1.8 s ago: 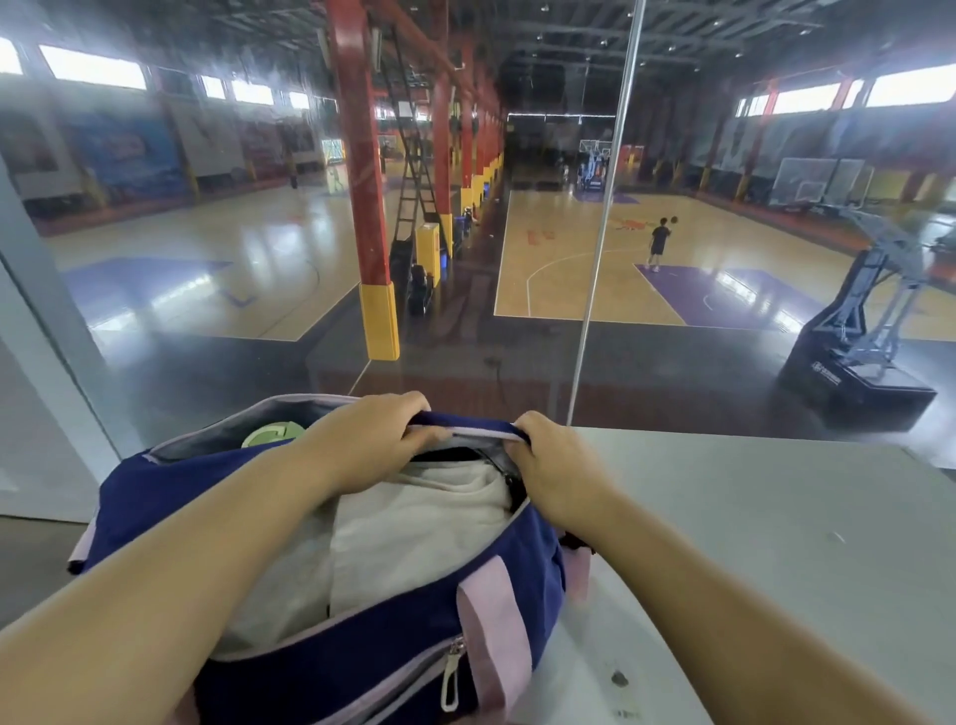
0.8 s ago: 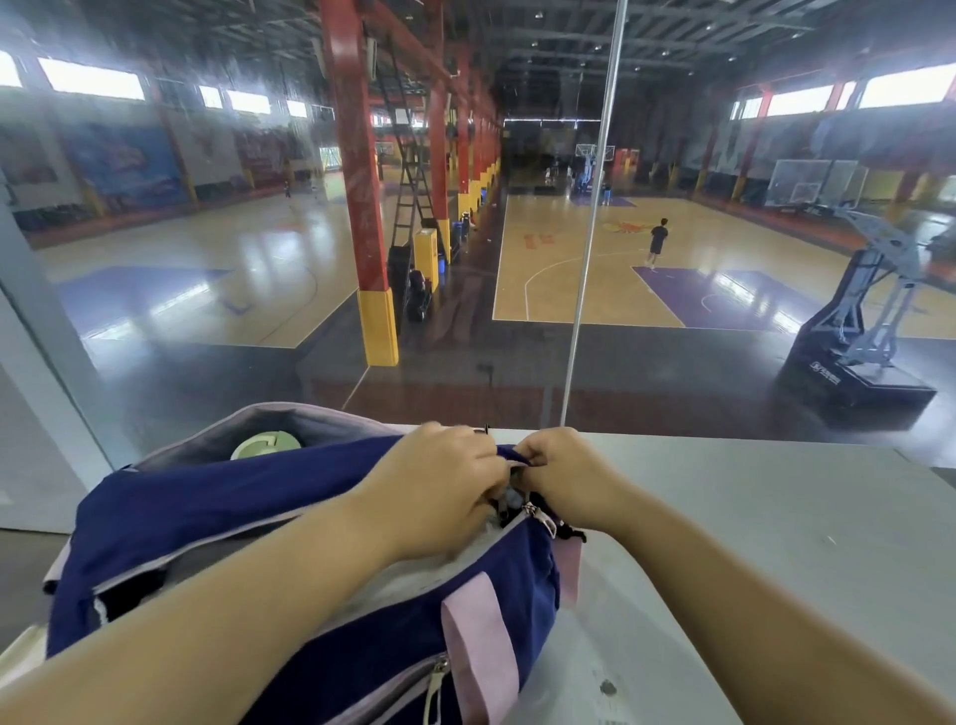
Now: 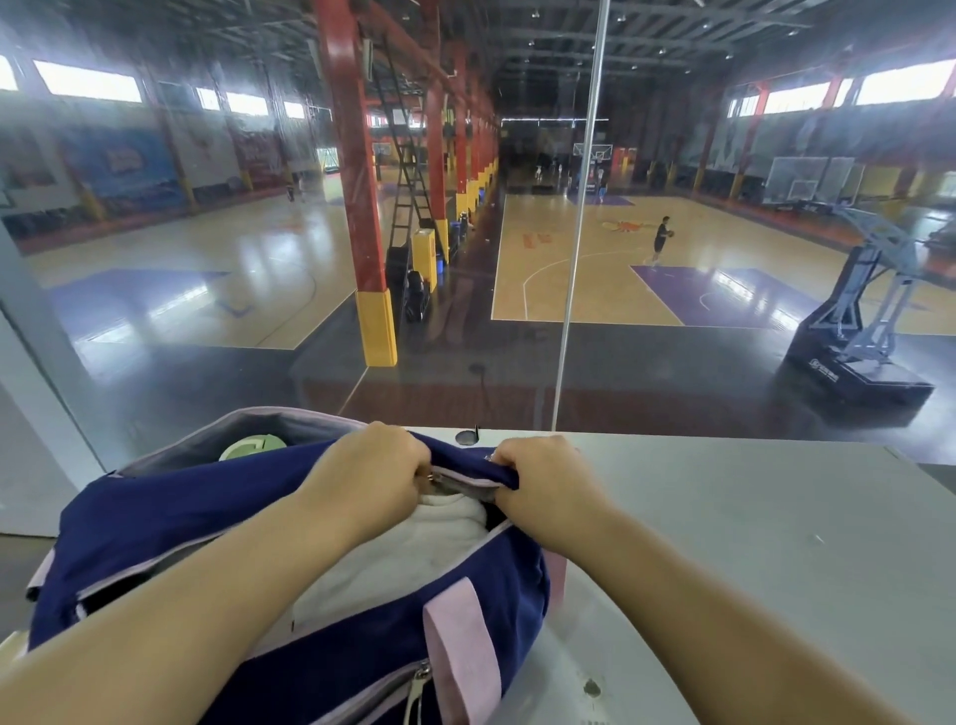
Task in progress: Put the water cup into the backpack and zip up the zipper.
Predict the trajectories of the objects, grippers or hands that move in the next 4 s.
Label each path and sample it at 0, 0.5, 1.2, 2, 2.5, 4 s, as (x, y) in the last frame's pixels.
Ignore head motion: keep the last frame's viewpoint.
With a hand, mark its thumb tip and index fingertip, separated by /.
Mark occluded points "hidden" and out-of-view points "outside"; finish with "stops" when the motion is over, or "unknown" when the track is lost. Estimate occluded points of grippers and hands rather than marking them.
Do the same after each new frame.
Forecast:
navy duffel bag with pink straps: (314, 583) (294, 602) (263, 631) (259, 628) (279, 639) (283, 622)
left hand: (420, 459)/(426, 477) (304, 471)/(312, 477) (75, 564)/(77, 589) (407, 581)/(385, 563) (509, 576)/(510, 545) (231, 591)/(242, 585)
right hand: (497, 485)/(491, 479) (444, 469)/(440, 456) (397, 474)/(384, 482) (503, 537)/(527, 520) (552, 548)/(561, 587) (320, 607)/(327, 563)

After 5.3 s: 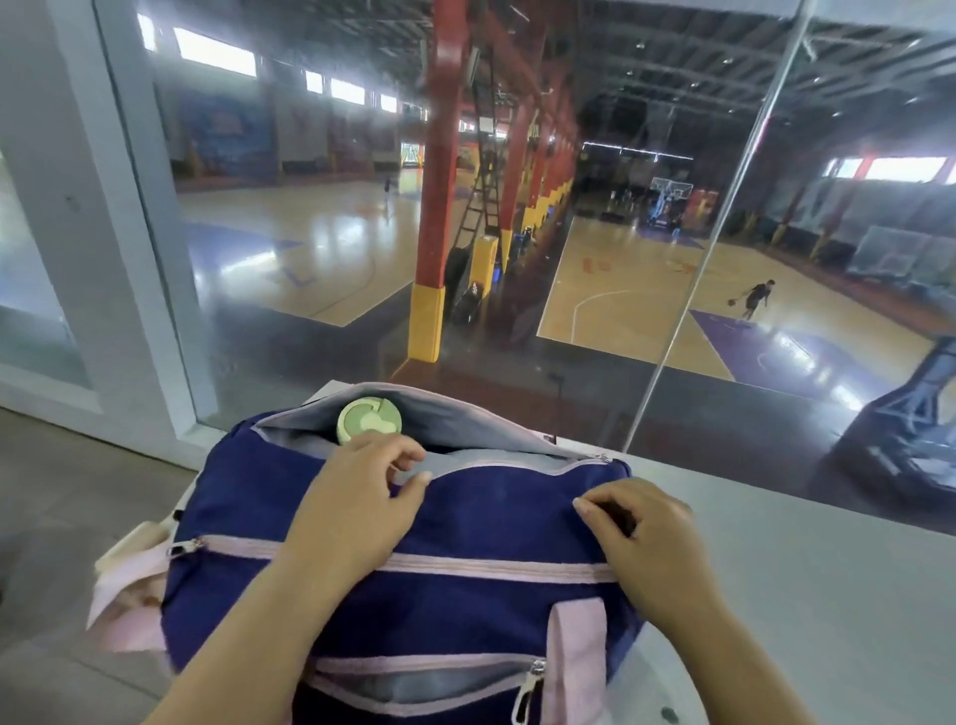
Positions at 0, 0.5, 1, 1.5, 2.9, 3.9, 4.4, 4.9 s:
navy duffel bag with pink straps: (411, 553) (412, 520) (438, 515) (436, 531) (428, 571) (426, 585) (440, 582) (540, 556)
left hand: (425, 468)/(428, 455) (611, 446)/(590, 458) (610, 448)/(598, 459) (443, 421)/(440, 437) (386, 551)/(371, 524) (524, 666)/(523, 661) (301, 663)/(297, 668) (447, 581)/(449, 532)
right hand: (583, 506)/(575, 515) (606, 491)/(624, 464) (603, 475)/(603, 451) (615, 464)/(614, 467) (531, 574)/(538, 546) (544, 714)/(532, 668) (552, 683)/(545, 658) (654, 654)/(643, 627)

